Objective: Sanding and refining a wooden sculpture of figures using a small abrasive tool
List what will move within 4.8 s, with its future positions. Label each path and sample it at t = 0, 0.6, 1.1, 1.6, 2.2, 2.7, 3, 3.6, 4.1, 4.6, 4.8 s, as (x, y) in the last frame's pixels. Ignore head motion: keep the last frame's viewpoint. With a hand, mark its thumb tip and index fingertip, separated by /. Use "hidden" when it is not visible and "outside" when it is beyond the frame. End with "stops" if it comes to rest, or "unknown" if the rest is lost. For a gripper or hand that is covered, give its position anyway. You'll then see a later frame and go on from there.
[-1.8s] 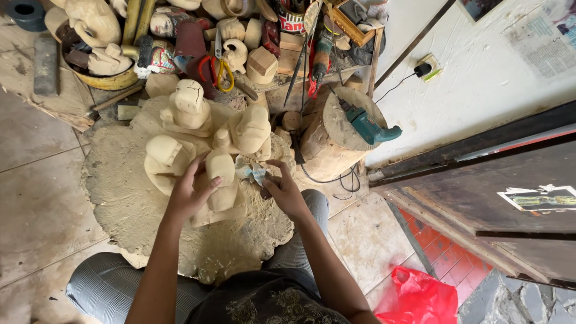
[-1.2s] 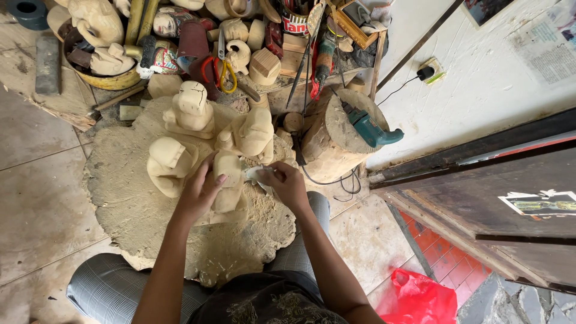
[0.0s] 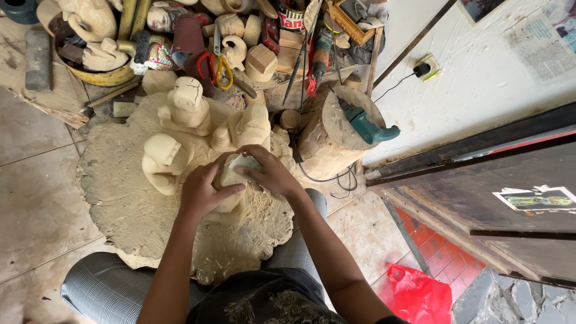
pale carved wooden figure: (228, 184) (229, 185) (228, 188) (230, 188) (228, 190) (229, 189) (228, 191) (228, 190) (228, 189) (222, 189) (215, 187)
light blue-grey sandpaper piece: (243, 166) (244, 169) (235, 171) (248, 179) (235, 177) (254, 182) (235, 180) (239, 184) (245, 183) (265, 172) (260, 173)
left hand: (245, 190)/(230, 152) (244, 191)/(229, 154) (242, 191)/(226, 155) (243, 193)/(228, 157) (237, 196)/(221, 159) (242, 196)/(222, 160) (236, 195)/(221, 166) (240, 196)/(224, 171) (242, 199)/(220, 164) (236, 191)/(205, 173) (235, 183)/(198, 175)
right hand: (239, 173)/(241, 156) (240, 174)/(248, 169) (233, 178)/(240, 172) (241, 182)/(254, 182) (232, 183)/(243, 179) (244, 179)/(254, 177) (231, 181)/(241, 179) (236, 184)/(245, 181) (238, 180)/(250, 179) (263, 179)/(267, 172) (265, 174)/(271, 171)

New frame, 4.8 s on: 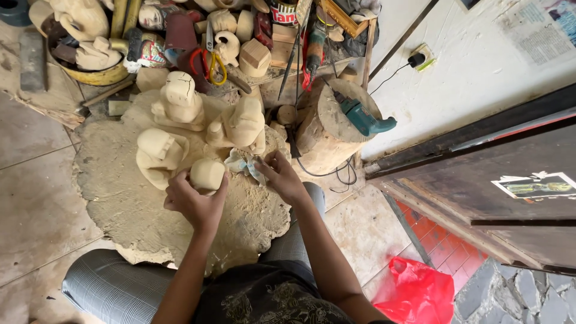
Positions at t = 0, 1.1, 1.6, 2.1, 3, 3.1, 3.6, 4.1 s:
pale carved wooden figure: (208, 179) (216, 177) (217, 173) (220, 170) stops
dark brown sandpaper piece: (271, 184) (227, 154) (220, 142) (224, 141) (230, 139) (229, 137) (229, 125) (227, 132)
left hand: (228, 175)/(190, 168) (214, 162)/(212, 162) (208, 166)/(216, 163) (211, 165)/(218, 161) stops
right hand: (258, 165)/(264, 163) (228, 172)/(226, 161) (229, 161)/(217, 147) (232, 164)/(221, 150) (238, 167)/(228, 153) (235, 162)/(224, 149) (233, 152)/(222, 145) (235, 157)/(223, 148)

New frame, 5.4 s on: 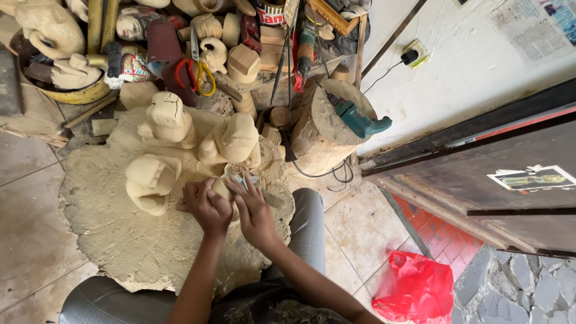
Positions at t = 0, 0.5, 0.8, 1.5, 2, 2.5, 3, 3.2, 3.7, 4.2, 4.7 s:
pale carved wooden figure: (221, 192) (224, 191) (224, 191) (222, 191) (225, 191) (225, 191) (226, 194) (226, 195) (215, 205) (217, 216) (221, 213)
dark brown sandpaper piece: (229, 184) (232, 182) (232, 184) (223, 170) (232, 181) (235, 186) (244, 199) (261, 199) (258, 200) (265, 204) (266, 206)
left hand: (211, 189)/(217, 180) (212, 189)/(218, 181) (212, 190)/(218, 180) (213, 190)/(218, 181) (215, 188)/(218, 180) (213, 188)/(218, 179) (214, 189)/(218, 180) (212, 187)/(218, 179) (229, 201)/(222, 187) (229, 201)/(228, 182) (234, 212)/(219, 180)
right hand: (238, 195)/(224, 181) (240, 194)/(226, 183) (239, 197)/(228, 183) (228, 177)/(216, 168) (237, 191)/(224, 179) (242, 199)/(231, 184) (248, 211)/(240, 197) (268, 203)/(257, 202) (270, 199)/(262, 195) (277, 202)/(272, 198) (273, 205)/(265, 200)

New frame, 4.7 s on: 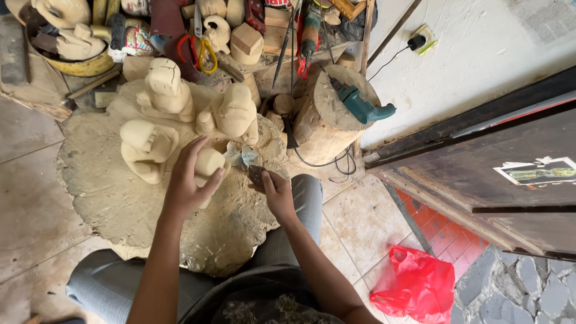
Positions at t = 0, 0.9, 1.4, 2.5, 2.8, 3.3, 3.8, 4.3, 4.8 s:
dark brown sandpaper piece: (257, 176) (245, 168) (244, 163) (206, 144) (205, 141) (197, 137) (204, 139) (208, 145) (216, 151)
left hand: (222, 171)/(208, 137) (216, 157)/(220, 153) (209, 159)/(205, 151) (198, 158)/(202, 153) (198, 157)/(202, 152) (192, 157)/(199, 153) (194, 155)/(202, 151) stops
right hand: (264, 174)/(258, 170) (250, 166)/(245, 163) (249, 162)/(245, 157) (207, 151)/(199, 141) (209, 147)/(197, 137) (215, 154)/(205, 140) (207, 143)/(198, 138) (209, 155)/(200, 147) (218, 163)/(209, 150)

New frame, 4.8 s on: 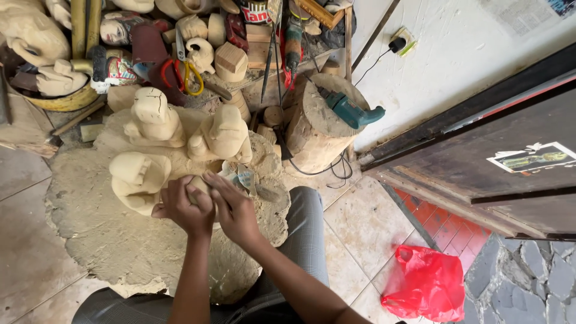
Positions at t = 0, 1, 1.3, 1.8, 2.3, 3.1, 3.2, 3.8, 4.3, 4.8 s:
pale carved wooden figure: (199, 189) (199, 191) (200, 190) (200, 190) (199, 189) (201, 190) (199, 190) (202, 190) (201, 202) (202, 209)
dark brown sandpaper piece: (211, 179) (210, 179) (213, 184) (211, 185) (204, 173) (205, 172) (199, 168) (216, 189) (250, 198) (253, 203)
left hand: (191, 184)/(195, 180) (192, 184)/(196, 179) (192, 186)/(197, 180) (193, 183)/(197, 177) (194, 186)/(196, 179) (195, 185)/(197, 179) (193, 185)/(196, 179) (192, 184)/(196, 179) (189, 176)/(203, 174) (204, 191)/(209, 185)
right hand: (214, 191)/(203, 179) (213, 189)/(203, 176) (218, 197)/(208, 185) (217, 193)/(206, 183) (209, 181)/(199, 171) (211, 184)/(200, 170) (204, 176)/(196, 166) (220, 202)/(209, 190) (257, 196)/(249, 188) (263, 200)/(257, 194)

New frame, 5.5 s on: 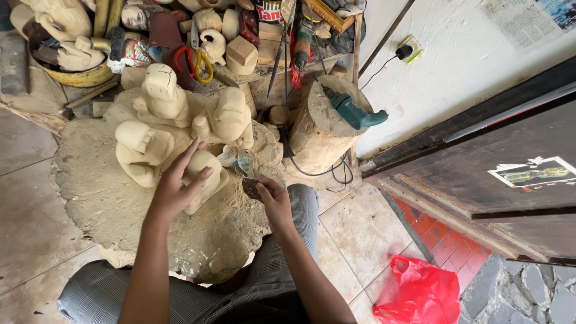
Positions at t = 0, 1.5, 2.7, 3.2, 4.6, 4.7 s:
pale carved wooden figure: (205, 177) (202, 168) (195, 164) (197, 165) stops
dark brown sandpaper piece: (253, 188) (239, 169) (213, 166) (202, 161) (233, 154) (253, 158)
left hand: (213, 171)/(200, 140) (173, 157)/(192, 151) (177, 159)/(192, 149) (183, 165)/(192, 151) (178, 161)/(192, 150) (176, 163)/(190, 150)
right hand: (260, 184)/(257, 178) (251, 172)/(245, 163) (207, 171)/(219, 162) (198, 169)/(204, 157) (225, 154)/(229, 154) (248, 153)/(256, 154)

